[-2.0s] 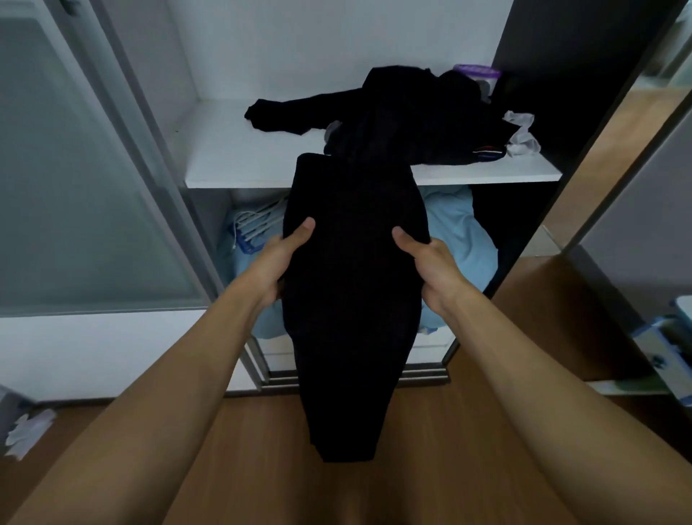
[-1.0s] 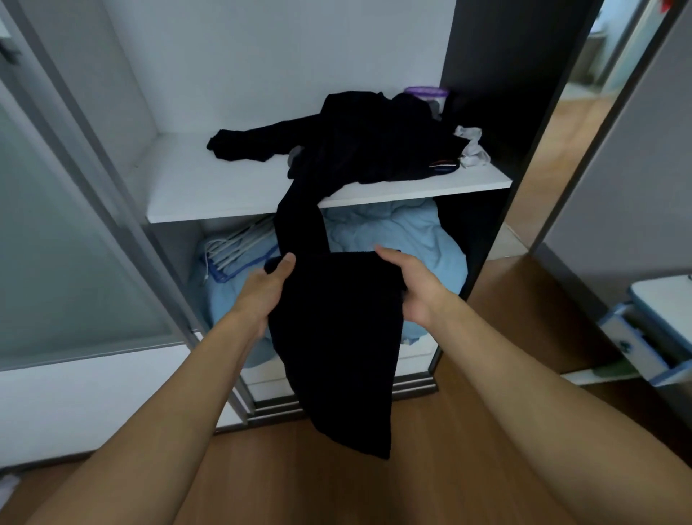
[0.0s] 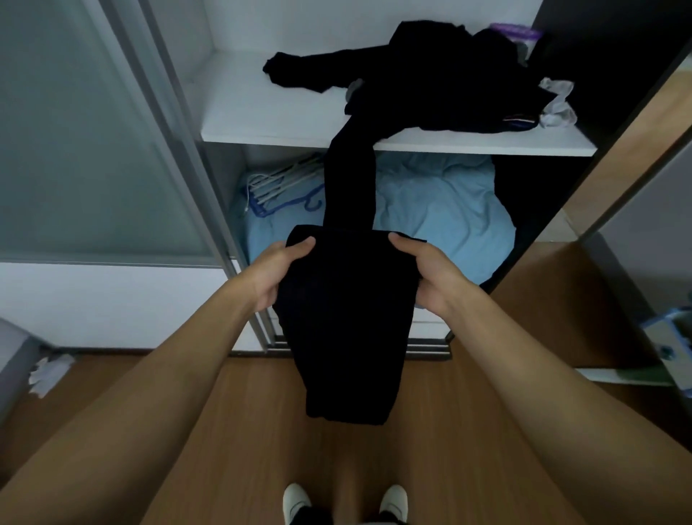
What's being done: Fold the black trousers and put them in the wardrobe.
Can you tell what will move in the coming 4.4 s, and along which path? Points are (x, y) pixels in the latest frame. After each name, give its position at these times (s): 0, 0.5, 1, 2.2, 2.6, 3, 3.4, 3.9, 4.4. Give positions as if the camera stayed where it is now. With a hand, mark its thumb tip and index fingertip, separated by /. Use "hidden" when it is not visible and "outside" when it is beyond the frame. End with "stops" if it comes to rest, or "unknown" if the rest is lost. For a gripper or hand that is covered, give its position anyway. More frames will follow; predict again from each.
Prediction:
plain black trousers: (348, 316) (342, 306) (348, 309) (346, 294) (341, 303) (362, 283) (397, 290) (369, 268) (383, 285)
left hand: (315, 238)/(324, 248) (306, 249)/(318, 252) (321, 249)/(336, 262) (314, 226)/(317, 231) (318, 229)/(321, 232) (320, 255)/(309, 205) (373, 259)/(367, 234) (351, 216)/(346, 208) (356, 260)/(359, 253)
right hand: (383, 239)/(372, 245) (384, 238)/(370, 240) (377, 243)/(368, 246) (378, 239)/(395, 219) (380, 255)/(387, 251) (378, 232)/(389, 224) (421, 212)/(442, 203) (396, 258)/(395, 247) (412, 201)/(397, 212)

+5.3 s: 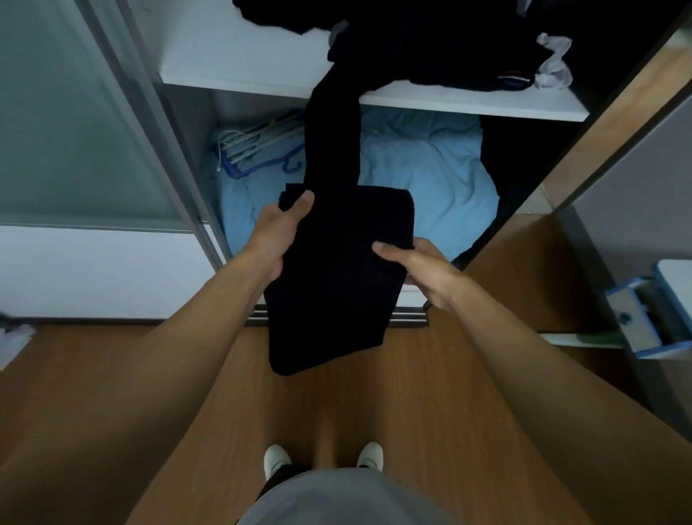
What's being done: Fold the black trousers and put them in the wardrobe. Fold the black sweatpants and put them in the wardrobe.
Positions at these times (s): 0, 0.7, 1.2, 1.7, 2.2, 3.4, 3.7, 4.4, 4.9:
plain black trousers: (337, 273) (330, 245) (308, 237) (276, 208) (250, 206) outside (227, 18) (173, 10) (186, 15)
left hand: (313, 192)/(321, 206) (302, 209)/(290, 184) (276, 215)/(254, 180) (236, 202)/(227, 156) (155, 151)/(206, 156) outside (201, 12)/outside (218, 3)/outside (361, 4)/(355, 8)
right hand: (374, 241)/(372, 240) (363, 188)/(360, 192) (350, 157)/(336, 171) (315, 124)/(304, 134) (303, 94)/(295, 111) outside (269, 16)/(268, 18) outside (391, 19)/(403, 27)

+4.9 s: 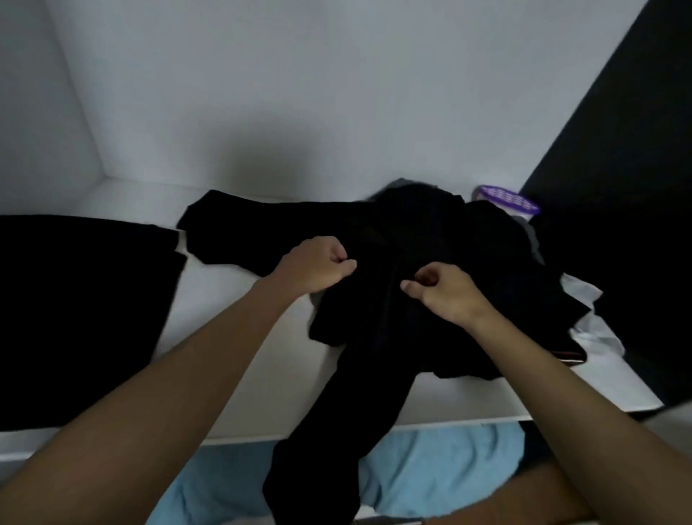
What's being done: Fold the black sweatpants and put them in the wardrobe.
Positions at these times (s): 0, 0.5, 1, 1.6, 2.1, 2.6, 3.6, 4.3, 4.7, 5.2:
black sweatpants with red, white and blue stripes: (398, 292) (427, 299) (432, 316) outside hidden hidden hidden outside outside outside
left hand: (356, 264)/(346, 262) (403, 241)/(396, 276) (424, 203)/(432, 190) (208, 181)/(279, 169) outside outside unknown
right hand: (398, 285)/(411, 285) (454, 268)/(469, 290) (501, 326)/(501, 315) (325, 485)/(281, 395) unknown

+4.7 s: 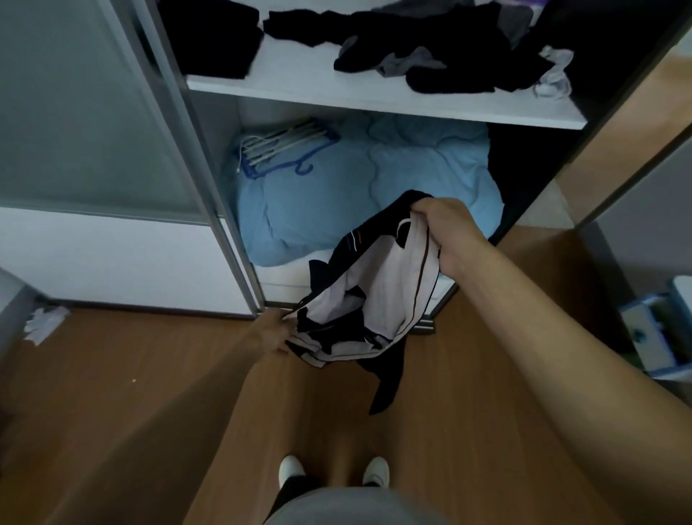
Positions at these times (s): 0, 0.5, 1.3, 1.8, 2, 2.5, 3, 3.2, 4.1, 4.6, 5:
black sweatpants with red, white and blue stripes: (365, 292) (395, 325) (366, 330) (372, 344) (380, 351) (375, 357) (363, 326) (356, 318) (359, 328) (374, 291) (386, 276)
left hand: (298, 320)/(301, 321) (362, 283)/(373, 299) (344, 286)/(366, 295) (369, 280)/(387, 289) (382, 288)/(370, 264) (362, 297)/(360, 303) (331, 282)/(345, 285) (332, 271)/(343, 273) (324, 274)/(341, 269) (351, 247)/(345, 230) (375, 219)/(368, 198)
right hand: (405, 205)/(400, 213) (397, 237)/(405, 260) (393, 267)/(393, 277) (396, 293)/(382, 285) (398, 298)/(384, 295) (388, 325)/(394, 323) (405, 306)/(424, 297) (420, 319)/(413, 325) (381, 339)/(412, 347) (417, 258)/(427, 268) (422, 229)/(424, 232)

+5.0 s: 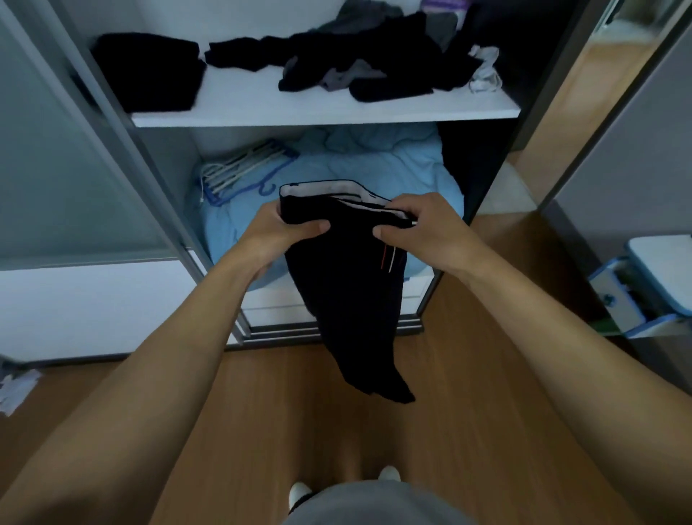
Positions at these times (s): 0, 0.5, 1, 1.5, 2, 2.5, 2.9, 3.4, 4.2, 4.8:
black sweatpants with red, white and blue stripes: (350, 279) (348, 276) (345, 240) (346, 226) (358, 253) (351, 300) (345, 300) (354, 319) (341, 309) (336, 311)
left hand: (331, 227)/(323, 208) (322, 236)/(330, 217) (327, 169)/(320, 147) (321, 153)/(321, 145) (320, 198)/(323, 198) (319, 233)/(329, 236) (300, 236)/(323, 249) (317, 246)/(332, 256) (304, 272)/(312, 264) (301, 261)/(316, 262)
right hand: (376, 230)/(379, 232) (388, 198)/(381, 180) (403, 171)/(404, 182) (393, 165)/(384, 171) (406, 208)/(391, 208) (425, 205)/(393, 219) (391, 257)/(379, 253) (398, 280)/(389, 272) (389, 265)/(375, 262) (383, 262)/(373, 258)

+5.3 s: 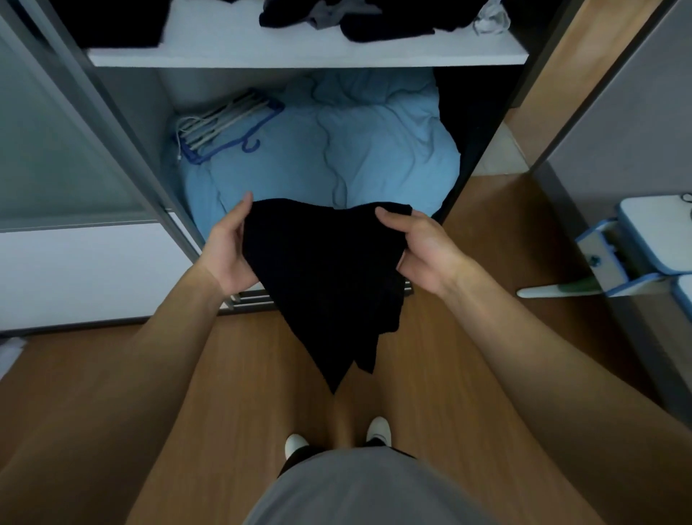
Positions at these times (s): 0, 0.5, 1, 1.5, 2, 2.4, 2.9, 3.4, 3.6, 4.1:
black sweatpants with red, white and blue stripes: (333, 276) (336, 278) (316, 276) (328, 295) (327, 298) (326, 286) (340, 271) (356, 265) (358, 246) (280, 239)
left hand: (260, 197)/(294, 210) (297, 208)/(301, 214) (279, 207)/(261, 203) (311, 258)/(307, 222) (298, 235)/(305, 221) (301, 250)/(308, 231) (296, 219)/(285, 215) (325, 211)/(321, 199) (332, 169)/(333, 164) (252, 166)/(253, 167)
right hand: (374, 213)/(359, 216) (384, 228)/(383, 231) (367, 255)/(360, 231) (379, 254)/(380, 245) (372, 255)/(363, 241) (379, 258)/(376, 243) (397, 216)/(403, 212) (403, 182)/(394, 184) (377, 224)/(383, 201) (305, 251)/(308, 226)

